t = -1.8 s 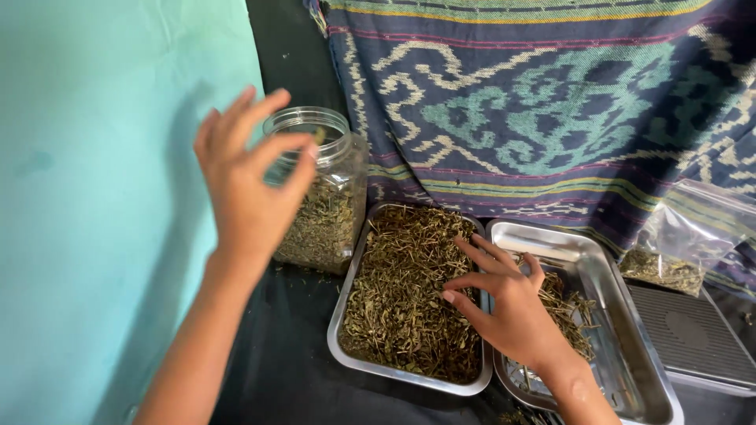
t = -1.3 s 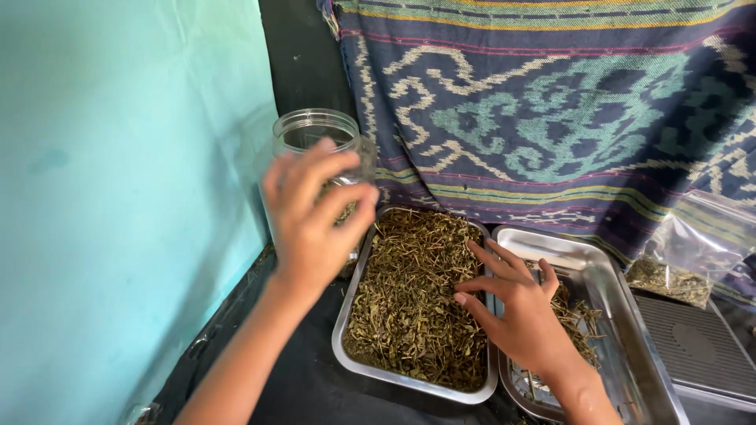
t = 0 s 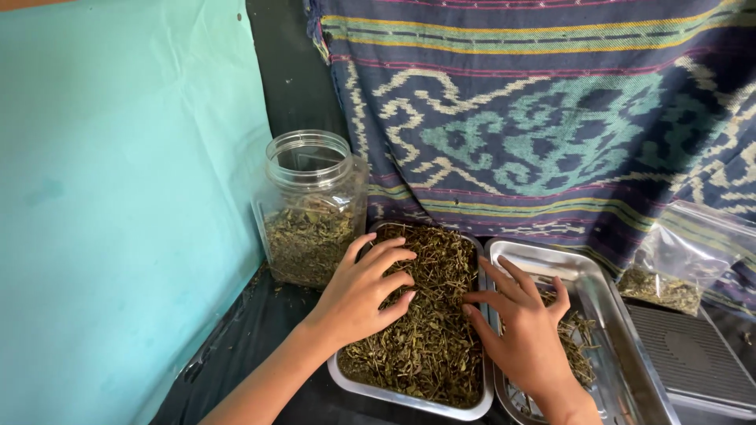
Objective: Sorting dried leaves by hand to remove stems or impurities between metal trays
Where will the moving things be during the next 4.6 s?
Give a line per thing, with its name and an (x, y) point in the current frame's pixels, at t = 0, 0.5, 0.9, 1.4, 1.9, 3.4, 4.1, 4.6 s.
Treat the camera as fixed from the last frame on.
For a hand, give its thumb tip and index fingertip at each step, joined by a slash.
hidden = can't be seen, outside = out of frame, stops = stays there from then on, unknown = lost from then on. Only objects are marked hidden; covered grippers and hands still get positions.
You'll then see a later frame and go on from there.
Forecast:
left hand: (413, 294)/(409, 287) (409, 285)/(406, 283) (407, 282)/(403, 281) (398, 276)/(404, 257) (400, 279)/(405, 260) (400, 286)/(395, 297) (418, 299)/(419, 297) (433, 315)/(434, 303)
right hand: (469, 312)/(464, 306) (445, 266)/(438, 248) (413, 246)/(415, 240) (388, 285)/(395, 261) (408, 331)/(393, 267) (444, 318)/(432, 293) (449, 335)/(449, 324) (448, 328)/(448, 329)

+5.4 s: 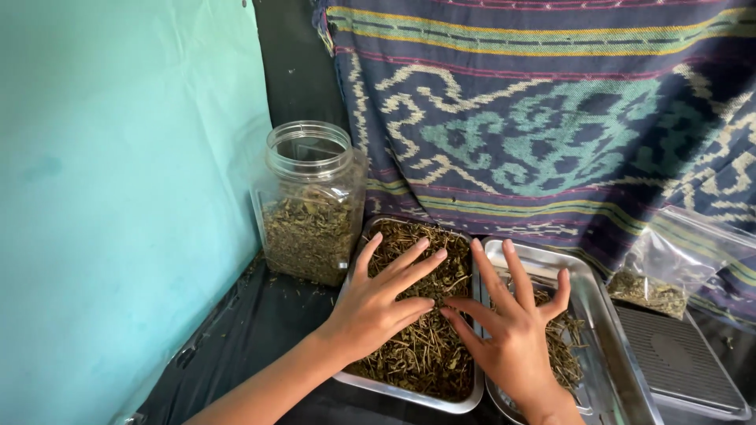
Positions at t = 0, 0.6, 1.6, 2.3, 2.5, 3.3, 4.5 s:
thin dried stem: hidden hidden hidden (442, 317) (468, 299) hidden hidden
left hand: (429, 307)/(427, 309) (422, 298)/(429, 288) (416, 297)/(422, 291) (432, 317)/(432, 313) (426, 308)/(427, 307) (437, 319)/(438, 312) (427, 304)/(420, 305)
right hand: (445, 308)/(447, 306) (455, 308)/(453, 311) (454, 331)/(460, 329) (450, 325)/(445, 322) (478, 309)/(476, 300) (460, 329)/(456, 322) (447, 333)/(450, 334)

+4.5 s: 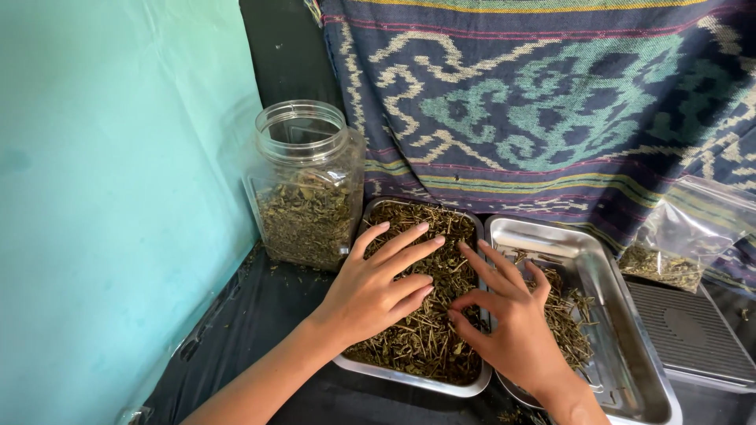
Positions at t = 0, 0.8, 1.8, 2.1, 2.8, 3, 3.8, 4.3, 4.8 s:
left hand: (430, 287)/(423, 289) (435, 294)/(432, 291) (406, 241)/(407, 234) (425, 278)/(423, 277) (422, 265)/(421, 268) (423, 266)/(419, 272) (428, 275)/(427, 278) stops
right hand: (452, 316)/(454, 317) (464, 304)/(460, 301) (460, 305)/(454, 296) (433, 331)/(435, 319) (526, 272)/(535, 270) (505, 284)/(505, 278) (510, 288)/(506, 285) (547, 270)/(547, 268) (480, 322)/(483, 327)

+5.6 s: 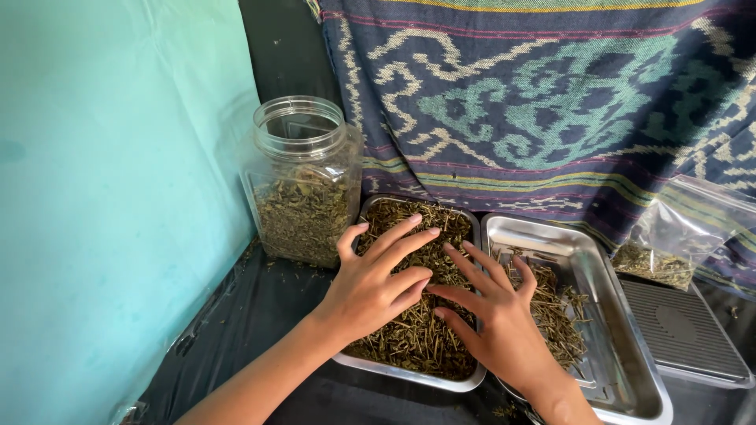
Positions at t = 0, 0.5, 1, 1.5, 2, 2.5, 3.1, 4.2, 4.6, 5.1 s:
thin dried stem: hidden hidden (444, 297) (444, 296) (462, 283) hidden hidden hidden hidden hidden
thin dried stem: hidden hidden hidden hidden hidden hidden hidden (444, 299) (443, 296) (504, 272)
left hand: (426, 275)/(423, 280) (426, 275)/(423, 278) (442, 300)/(436, 290) (437, 297)/(434, 297) (431, 284)/(426, 285) (437, 292)/(431, 290) (431, 279)/(426, 277) (445, 312)/(438, 294) (436, 295)/(431, 295) (430, 282)/(422, 281)
right hand: (437, 311)/(426, 290) (427, 322)/(423, 304) (448, 304)/(447, 300) (452, 303)/(443, 299) (474, 285)/(474, 281) (493, 273)/(491, 262) (502, 267)/(498, 267) (453, 305)/(447, 300) (451, 304)/(445, 297) (505, 273)/(515, 276)

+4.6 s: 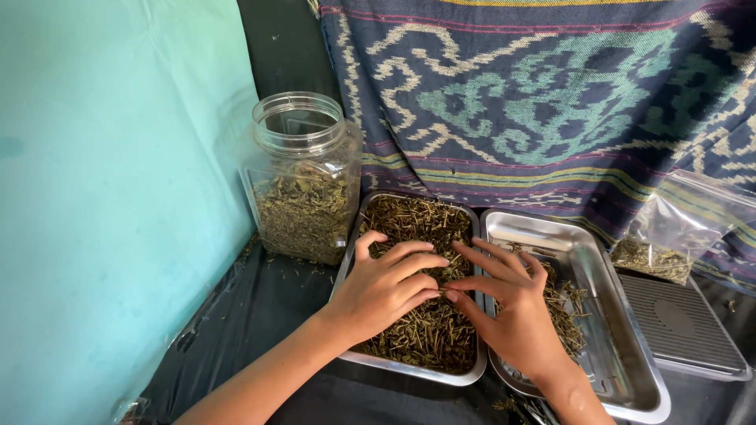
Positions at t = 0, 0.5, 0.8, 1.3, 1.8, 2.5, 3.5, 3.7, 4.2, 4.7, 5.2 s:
thin dried stem: (443, 290) (504, 267) hidden hidden hidden hidden hidden hidden hidden hidden hidden
left hand: (436, 290)/(431, 290) (431, 277)/(422, 276) (434, 281)/(425, 278) (428, 271)/(425, 270) (424, 266)/(420, 268) (426, 271)/(423, 271) stops
right hand: (451, 299)/(446, 292) (505, 268)/(516, 270) (443, 308)/(440, 278) (519, 257)/(524, 254) (435, 313)/(434, 302) (506, 275)/(508, 265) (469, 300)/(471, 302) (467, 297)/(465, 296) (460, 315)/(459, 318) (455, 329)/(463, 329) (461, 310)/(462, 315)

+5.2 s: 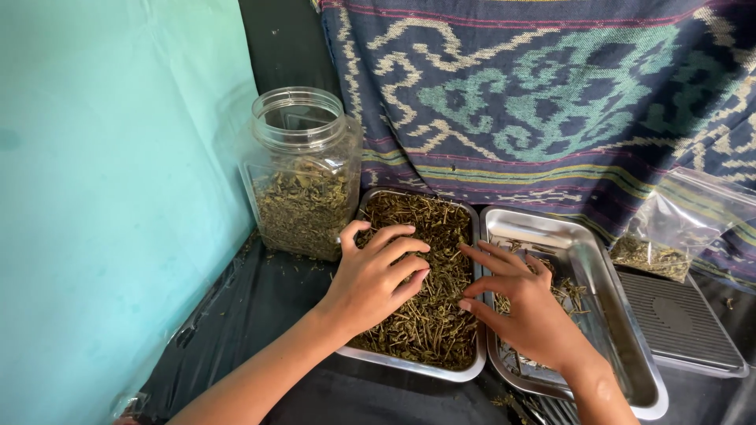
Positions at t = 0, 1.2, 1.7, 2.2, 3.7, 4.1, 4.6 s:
pinch of dried green leaves: (428, 270) (406, 221) (302, 107) hidden hidden hidden hidden
left hand: (424, 270)/(423, 271) (402, 221)/(401, 213) (302, 110)/(302, 117) (398, 226)/(398, 220) (366, 190)/(368, 189) (403, 244)/(403, 240) (407, 248)/(408, 231)
right hand: (461, 306)/(462, 310) (457, 299)/(454, 297) (456, 298)/(449, 296) (416, 280)/(419, 274) (428, 281)/(425, 252) (413, 332)/(413, 252) (422, 302)/(415, 247)

